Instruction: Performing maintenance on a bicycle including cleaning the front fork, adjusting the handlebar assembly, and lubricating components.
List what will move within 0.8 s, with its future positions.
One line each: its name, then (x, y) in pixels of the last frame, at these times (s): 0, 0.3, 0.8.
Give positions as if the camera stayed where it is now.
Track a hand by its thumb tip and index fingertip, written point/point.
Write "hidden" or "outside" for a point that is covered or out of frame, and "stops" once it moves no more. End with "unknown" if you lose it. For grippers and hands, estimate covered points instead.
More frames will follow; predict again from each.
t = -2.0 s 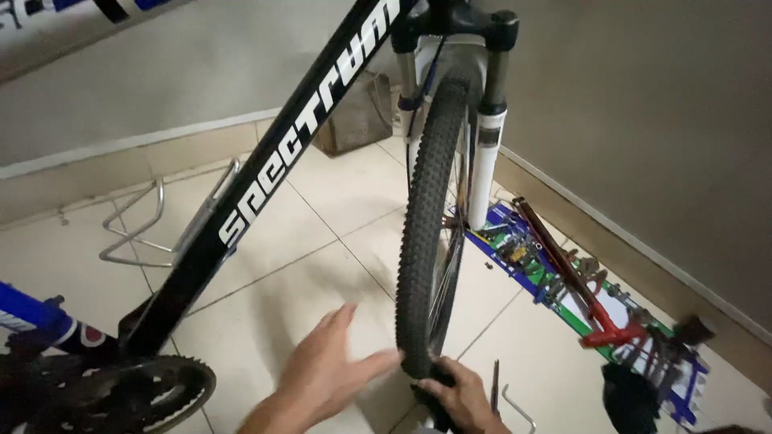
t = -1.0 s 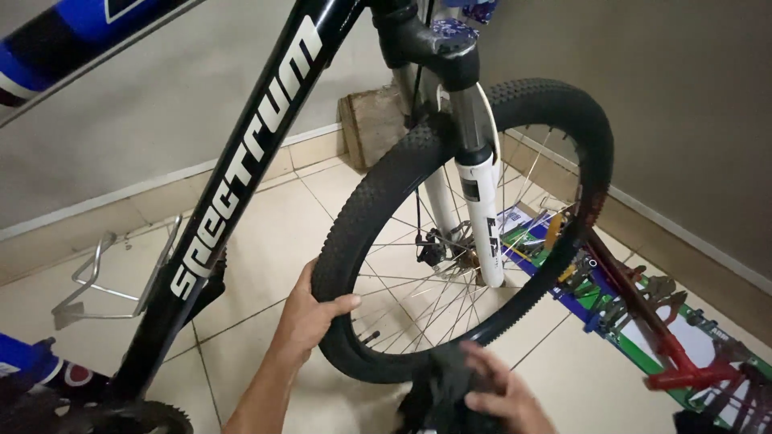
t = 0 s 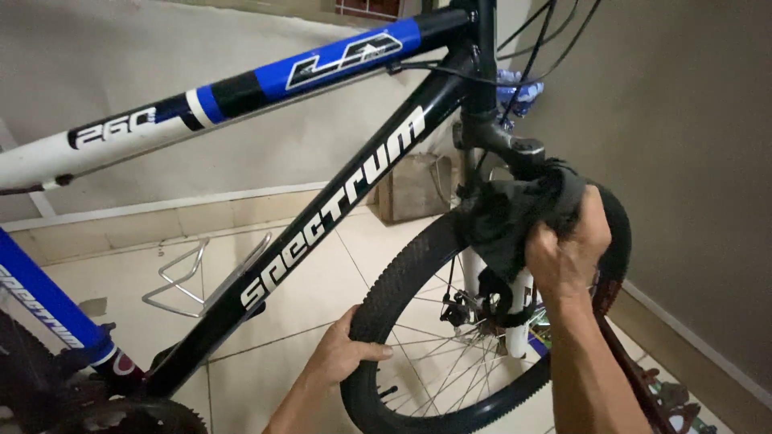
dark cleaning rag: (516, 223) (499, 203) (515, 217)
right hand: (551, 209)/(554, 196) (504, 188)/(553, 120) (528, 196)/(530, 170)

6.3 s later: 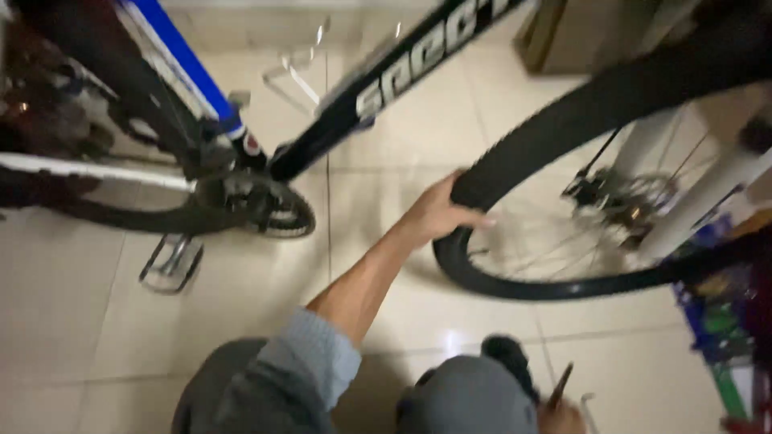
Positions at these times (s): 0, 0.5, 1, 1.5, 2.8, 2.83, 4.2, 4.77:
bicycle front wheel: (621, 193) (631, 217) (606, 221) (613, 218) (657, 263) (659, 264) (670, 265) (654, 262)
wooden-handled screwdriver: (558, 392) (546, 408) (532, 427) stops
left hand: (494, 225)/(483, 180) (496, 241)/(476, 187) (472, 243)/(462, 206) (479, 209)/(471, 175) (657, 231)/(641, 182) (668, 229)/(653, 191) (694, 228)/(693, 224) (592, 311)/(600, 308)
right hand: (540, 401)/(551, 402) (545, 342)/(554, 336) (591, 293)/(602, 291) (577, 286)/(595, 274) outside/(761, 337) outside/(763, 341) outside outside

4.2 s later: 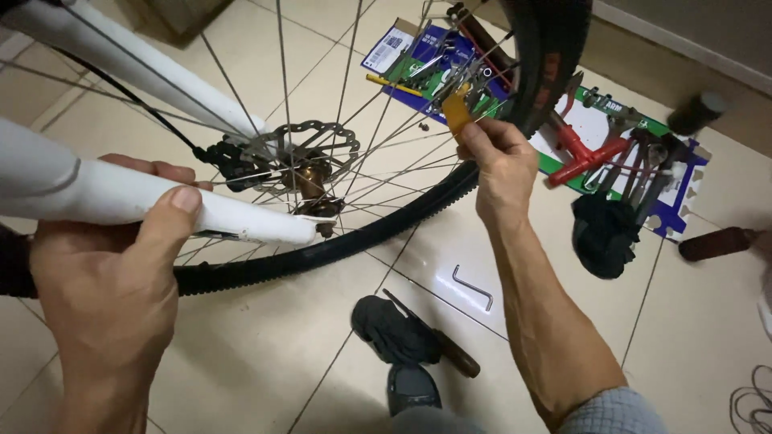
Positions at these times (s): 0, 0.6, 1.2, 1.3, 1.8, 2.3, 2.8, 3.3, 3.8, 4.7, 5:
amber spoke reflector: (456, 113) (458, 119) (451, 116) (451, 118) (457, 111) (460, 118) (460, 113) (463, 110) (468, 111) stops
left hand: (186, 193)/(187, 186) (290, 292)/(286, 288) (447, 133)/(448, 120) (449, 131)/(449, 122) (442, 136)/(447, 118) (441, 142)/(447, 128) (437, 144)/(445, 125) (435, 147)/(446, 126) (433, 145)/(446, 120) (436, 147)/(452, 122) (431, 147)/(438, 143)
right hand: (468, 128)/(471, 124) (470, 125)/(467, 125) (456, 136)/(468, 118) (454, 137)/(464, 120) (464, 129)/(473, 115) (451, 139)/(476, 124) (462, 127)/(473, 124) (463, 124)/(476, 121) (468, 123)/(481, 120) (466, 122)/(482, 118) (449, 116)/(485, 92)

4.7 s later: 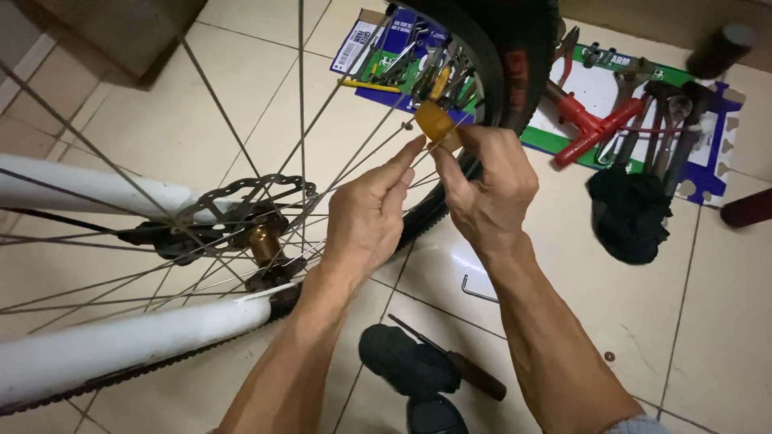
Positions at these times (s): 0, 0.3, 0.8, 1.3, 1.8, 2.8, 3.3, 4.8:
amber spoke reflector: (438, 124) (437, 126) (433, 118) (432, 122) (430, 121) (431, 128) (421, 114) (427, 119)
left hand: (406, 176)/(420, 143) (401, 175)/(410, 167) (399, 174)/(415, 159) (395, 174)/(408, 160) (392, 172)/(406, 164) (386, 197)/(392, 161) (408, 152)/(409, 133) (409, 159)/(419, 132)
right hand: (436, 141)/(454, 134) (412, 140)/(449, 107) (422, 128)/(439, 104) (438, 160)/(473, 128) (438, 144)/(453, 134) (439, 157)/(465, 111) (417, 136)/(427, 103) (431, 146)/(458, 114)

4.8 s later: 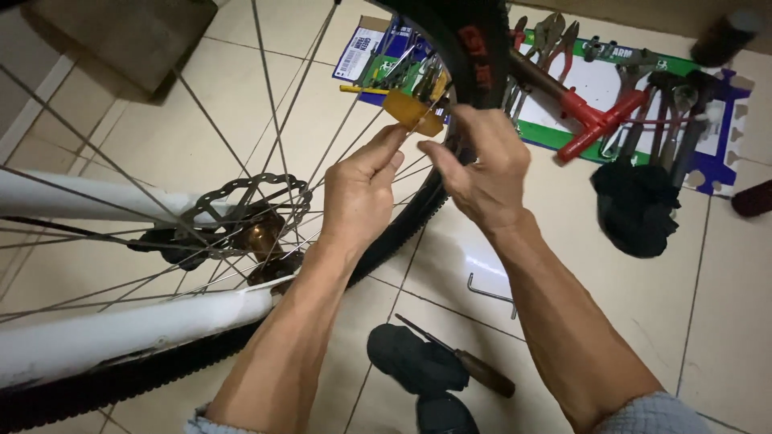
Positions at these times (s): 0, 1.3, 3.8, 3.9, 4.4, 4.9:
dark cleaning rag: (416, 360) (416, 360) hidden (394, 357) (397, 338) (456, 271)
Z-shaped metal hex key: (491, 295) (464, 269) hidden hidden (490, 256) (490, 256)
amber spoke reflector: (413, 113) (387, 139) stops
left hand: (400, 154)/(409, 128) (337, 287)/(347, 260) (285, 402)/(278, 377) outside outside (87, 340)/(118, 326)
right hand: (420, 141)/(445, 108) (487, 284)/(492, 286) (376, 378)/(369, 365) (380, 363)/(375, 349) (403, 338)/(419, 307) (486, 298)/(470, 281)

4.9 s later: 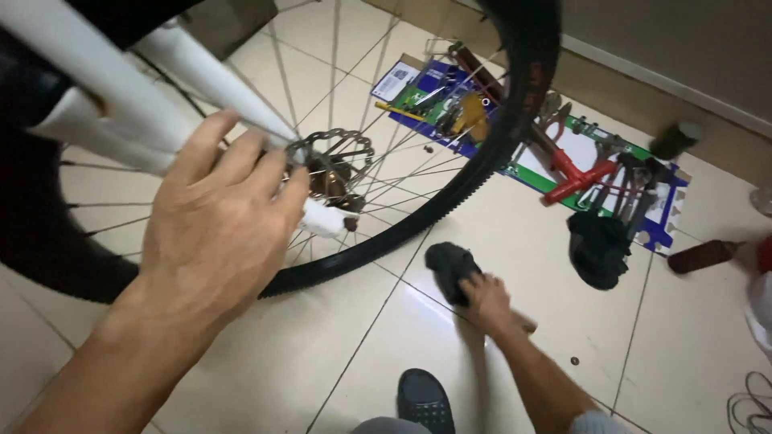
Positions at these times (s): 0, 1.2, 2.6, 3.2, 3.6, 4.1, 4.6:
dark cleaning rag: (452, 272) (396, 269) (423, 201) (390, 217) (371, 249) (377, 249) (362, 266)
left hand: (284, 176)/(294, 178) (263, 187)/(269, 219) (286, 182)/(282, 211) (280, 181)/(282, 216) (283, 185)/(284, 214) (287, 184)/(287, 208) (290, 187)/(289, 207)
right hand: (471, 303)/(460, 286) (386, 282)/(386, 259) (418, 210)/(417, 190) (391, 228)/(390, 216) (386, 247)/(384, 235) (379, 237)/(384, 240) (380, 223)/(382, 229)

